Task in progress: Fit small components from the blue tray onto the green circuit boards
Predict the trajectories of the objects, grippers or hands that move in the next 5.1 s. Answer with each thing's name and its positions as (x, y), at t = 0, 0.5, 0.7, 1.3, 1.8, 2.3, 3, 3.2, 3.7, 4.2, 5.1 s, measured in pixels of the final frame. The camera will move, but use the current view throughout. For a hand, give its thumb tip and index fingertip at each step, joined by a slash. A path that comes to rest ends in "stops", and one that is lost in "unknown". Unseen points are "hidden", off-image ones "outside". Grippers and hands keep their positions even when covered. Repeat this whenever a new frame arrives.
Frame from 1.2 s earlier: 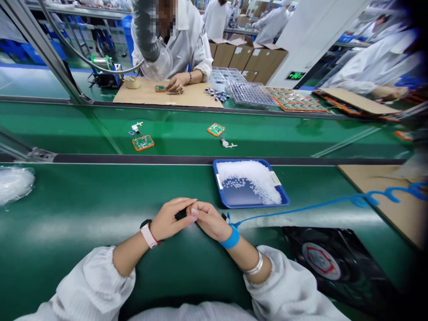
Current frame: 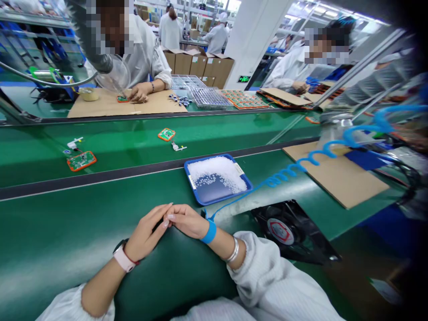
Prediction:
green circuit board in orange case: (123, 98) (123, 98) (123, 98) (123, 98) (123, 98) (123, 98) (123, 98) (123, 98) (164, 176) (162, 212) (163, 216)
left hand: (167, 222)/(174, 206) (168, 223)/(175, 205) (169, 222)/(176, 206) (167, 222)/(175, 205) (167, 221)/(176, 206) (168, 223)/(176, 205) (165, 224)/(175, 212) (162, 202)/(161, 184) (164, 186)/(161, 168) (164, 222)/(162, 203) (163, 207)/(164, 207)
right hand: (170, 216)/(167, 220) (170, 215)/(169, 222) (169, 215)/(169, 222) (168, 216)/(169, 221) (169, 215)/(169, 222) (170, 217)/(170, 221) (183, 213)/(183, 217) (217, 177)/(217, 178) (217, 177)/(218, 181) (194, 189)/(194, 192) (175, 199)/(175, 204)

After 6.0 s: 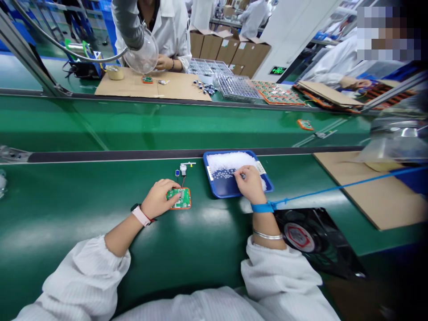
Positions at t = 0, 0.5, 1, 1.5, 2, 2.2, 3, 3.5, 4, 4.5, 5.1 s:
green circuit board in orange case: (179, 198) (180, 200) (183, 202) (175, 134) (163, 133) (99, 132) stops
left hand: (179, 193)/(181, 188) (180, 192)/(182, 194) (180, 193)/(178, 190) (164, 132)/(168, 135) (163, 140)/(156, 125) (169, 160)/(166, 146) (169, 193)/(168, 181) stops
right hand: (235, 172)/(236, 177) (184, 191)/(184, 195) (185, 190)/(185, 195) (202, 176)/(195, 181) (199, 178)/(194, 184) (193, 190)/(189, 192) (245, 176)/(237, 171) (246, 176)/(238, 172) (245, 176)/(237, 174) stops

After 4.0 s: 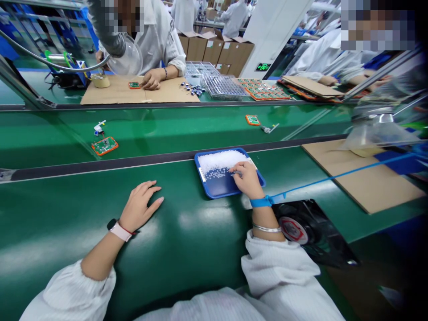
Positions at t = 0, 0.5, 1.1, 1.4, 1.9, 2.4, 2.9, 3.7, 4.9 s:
green circuit board in orange case: (134, 86) (134, 86) (134, 86) (134, 86) (180, 169) (177, 185) (176, 207) stops
left hand: (161, 199)/(162, 189) (161, 199)/(161, 191) (162, 199)/(161, 190) (160, 198)/(160, 189) (182, 177)/(177, 159) (181, 196)/(179, 175) (176, 197)/(178, 199) (174, 197)/(176, 201) (174, 198)/(175, 193)
right hand: (237, 174)/(229, 172) (233, 174)/(225, 169) (234, 174)/(226, 172) (235, 173)/(228, 169) (234, 172)/(232, 171) (232, 173)/(232, 177) (178, 197)/(178, 201) (179, 197)/(179, 202) (228, 174)/(228, 177)

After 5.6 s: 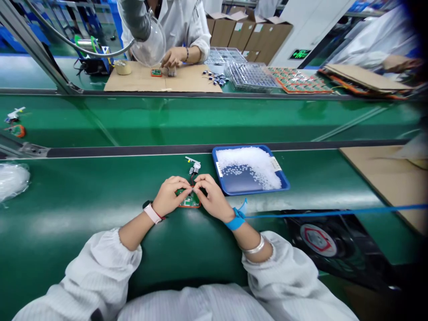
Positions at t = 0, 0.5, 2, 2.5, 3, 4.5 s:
green circuit board in orange case: (189, 200) (189, 199) (152, 132) stops
right hand: (195, 189)/(194, 193) (194, 189)/(194, 194) (213, 179)/(212, 184) (212, 180)/(212, 184) (248, 167)/(245, 167) (256, 172)/(248, 171)

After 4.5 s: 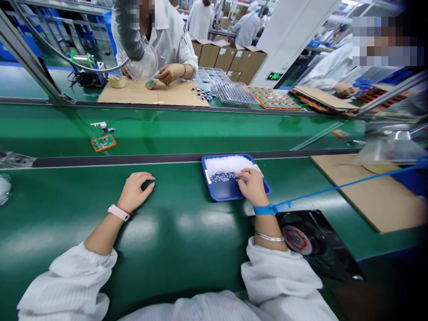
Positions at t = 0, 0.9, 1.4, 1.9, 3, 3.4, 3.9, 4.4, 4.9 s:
green circuit board in orange case: (151, 85) (151, 85) (178, 185) (177, 204) (179, 200) (177, 201) (177, 203) (177, 203) (179, 194)
left hand: (153, 183)/(155, 180) (174, 183)/(170, 166) (181, 196)/(179, 176) (180, 194)/(181, 196) (178, 195)/(180, 192) (178, 195)/(180, 193) (181, 193)/(182, 195) (178, 192)/(179, 196) (184, 202)/(182, 178)
right hand: (241, 179)/(234, 178) (237, 176)/(237, 179) (213, 181)/(212, 184) (182, 193)/(182, 197) (236, 177)/(236, 180) (236, 177)/(237, 181) (186, 191)/(185, 196) (182, 192)/(183, 198) (201, 185)/(198, 187)

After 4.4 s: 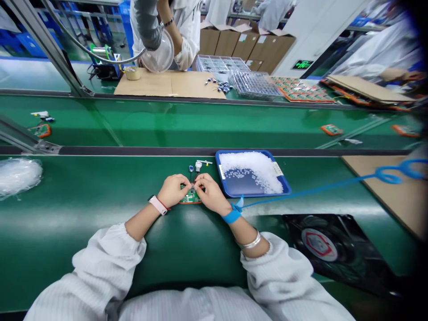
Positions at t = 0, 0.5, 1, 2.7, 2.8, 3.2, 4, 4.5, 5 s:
green circuit board in orange case: (191, 195) (195, 186) (181, 130) (159, 120) stops
left hand: (190, 185)/(191, 189) (197, 196)/(196, 172) (185, 138)/(180, 122) (215, 205)/(206, 204) (213, 204)/(207, 203) (218, 222)/(219, 193) (216, 211)/(220, 193) (216, 203)/(210, 200) (210, 196)/(213, 180)
right hand: (195, 185)/(196, 191) (216, 180)/(213, 181) (204, 183)/(202, 188) unknown

